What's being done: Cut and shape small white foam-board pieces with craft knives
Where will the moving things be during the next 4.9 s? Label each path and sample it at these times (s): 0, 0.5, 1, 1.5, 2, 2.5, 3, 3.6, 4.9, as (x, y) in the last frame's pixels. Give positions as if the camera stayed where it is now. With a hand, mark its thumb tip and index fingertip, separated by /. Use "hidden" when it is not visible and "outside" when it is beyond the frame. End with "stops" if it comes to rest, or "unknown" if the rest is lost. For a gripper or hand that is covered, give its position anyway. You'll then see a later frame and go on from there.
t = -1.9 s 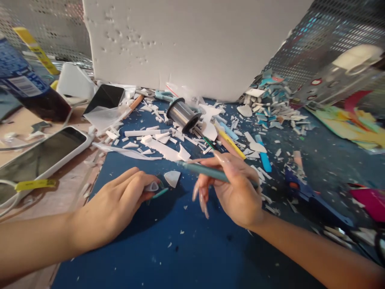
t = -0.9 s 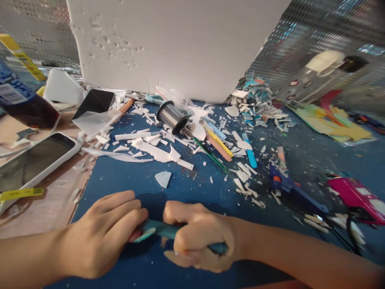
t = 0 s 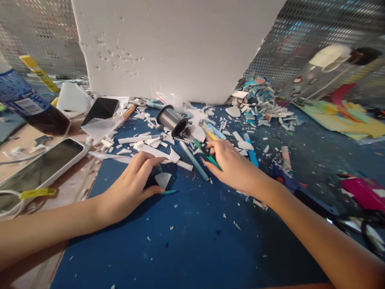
small triangular white foam piece: (163, 180) (157, 176) (156, 175) (146, 163) (151, 156) (152, 164) (154, 170) (156, 173) (155, 174)
green craft knife: (206, 154) (204, 145) (188, 150) (189, 160) (191, 159) (184, 169) (176, 172) stops
left hand: (162, 181)/(165, 162) (161, 180)/(162, 168) (162, 180)/(161, 167) (156, 168)/(153, 156) (147, 150)/(166, 151) (155, 171)/(163, 154) (159, 177)/(166, 155) (161, 178)/(168, 167) (160, 179)/(166, 161)
right hand: (205, 159)/(205, 150) (209, 153)/(203, 146) (196, 164)/(187, 160) (195, 160)/(185, 173) (195, 156)/(187, 172) (191, 168)/(186, 183) (185, 175)/(182, 187) (183, 176)/(182, 189) (184, 177)/(179, 189)

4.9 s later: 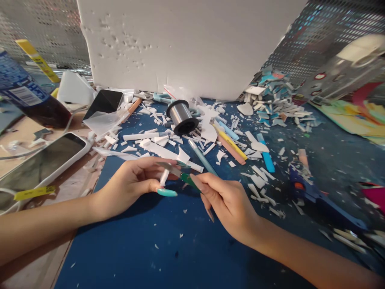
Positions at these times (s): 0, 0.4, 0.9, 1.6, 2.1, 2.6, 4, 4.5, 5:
small triangular white foam piece: (164, 177) (159, 162) (161, 174) (167, 178) (167, 177) (167, 176) (173, 193) (177, 191) (177, 191)
green craft knife: (188, 179) (207, 162) (187, 178) (183, 184) (180, 185) (182, 188) (209, 152) (224, 143) (231, 139)
left hand: (172, 185)/(177, 164) (153, 160)/(174, 152) (164, 182)/(174, 164) (174, 190)/(178, 166) (171, 187)/(179, 166) (171, 187)/(178, 167) (170, 197)/(184, 179) (168, 210)/(178, 162) (165, 200)/(175, 164)
right hand: (197, 182)/(190, 195) (213, 165)/(207, 183) (195, 187)/(187, 193) (188, 190)/(186, 201) (187, 192)/(185, 201) (185, 193)/(183, 202) (212, 165)/(211, 173) (222, 155)/(221, 157) (232, 148)/(235, 141)

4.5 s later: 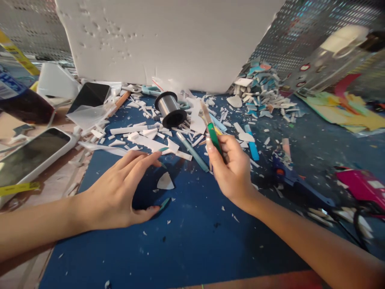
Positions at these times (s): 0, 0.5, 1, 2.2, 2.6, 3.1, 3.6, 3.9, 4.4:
green craft knife: (213, 134) (221, 130) (218, 134) (214, 138) (221, 142) stops
gray pen: hidden hidden hidden hidden (172, 191) (216, 275) (262, 222) (213, 157) (200, 154)
left hand: (157, 198)/(164, 152) (154, 189)/(162, 154) (151, 181)/(159, 153) (143, 95)/(142, 96) (159, 201)/(174, 167) (151, 244)/(166, 231) (136, 206)/(142, 220) (158, 186)/(143, 171) (160, 174)/(147, 168)
right hand: (207, 144)/(207, 146) (220, 138)/(223, 132) (220, 139)/(226, 127) (213, 144)/(214, 131) (179, 187)/(170, 161) outside (226, 205)/(219, 223) (187, 155)/(191, 157) (176, 156)/(191, 170)

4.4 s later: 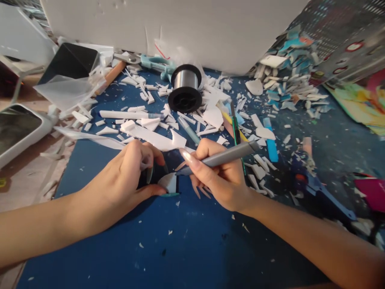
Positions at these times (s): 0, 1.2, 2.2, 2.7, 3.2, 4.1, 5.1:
left hand: (161, 175)/(145, 170) (162, 177)/(150, 169) (161, 177)/(150, 169) (161, 177)/(149, 170) (164, 179)/(148, 170) (168, 182)/(149, 171) (147, 178)/(158, 178)
right hand: (185, 158)/(204, 178) (181, 166)/(203, 183) (179, 167)/(201, 185) (179, 166)/(200, 184) (178, 168)/(201, 186) (178, 167)/(199, 185) (222, 188)/(214, 194)

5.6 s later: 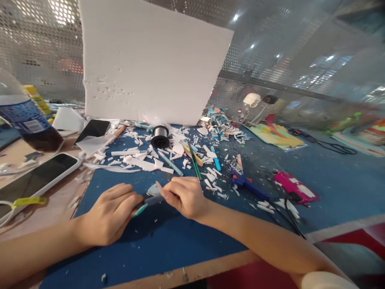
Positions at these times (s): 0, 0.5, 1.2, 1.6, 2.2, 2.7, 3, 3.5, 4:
teal pen: (170, 164) (170, 164) (170, 164) (170, 164) (174, 165) (163, 182) (155, 195) (165, 241) hidden
gray pen: (155, 200) (152, 194) (207, 150) (204, 149) (200, 148) (197, 147) stops
left hand: (133, 202)/(143, 204) (139, 195)/(148, 191) (116, 169)/(115, 145) (131, 194)/(135, 172) (132, 191)/(138, 176) (132, 196)/(138, 174) (125, 197)/(133, 172) (133, 226)/(133, 233) (122, 209)/(126, 217)
right hand: (160, 191)/(165, 198) (159, 190)/(170, 195) (212, 148)/(213, 148) (188, 155)/(188, 148) (175, 156)/(171, 157) (174, 156)/(170, 158) (148, 197)/(149, 208) (138, 271)/(172, 252) unknown

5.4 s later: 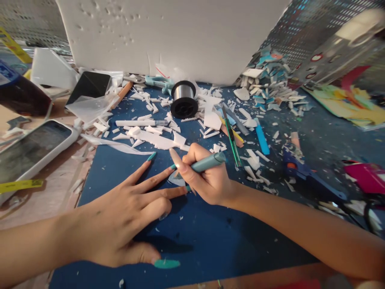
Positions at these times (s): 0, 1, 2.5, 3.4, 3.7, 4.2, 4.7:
teal pen: (203, 165) (184, 162) (248, 173) (220, 178) (197, 216) (254, 106) (232, 114)
left hand: (163, 265)/(168, 214) (167, 251)/(170, 220) (166, 258)/(195, 244) (158, 170)/(171, 167) (158, 224)/(171, 208) (171, 176)/(159, 144) (173, 174)/(185, 155)
right hand: (177, 164)/(180, 177) (162, 161)/(182, 176) (224, 169)/(213, 165) (238, 186)/(219, 183) (201, 218)/(212, 224) (258, 119)/(238, 125) (230, 139)/(222, 117)

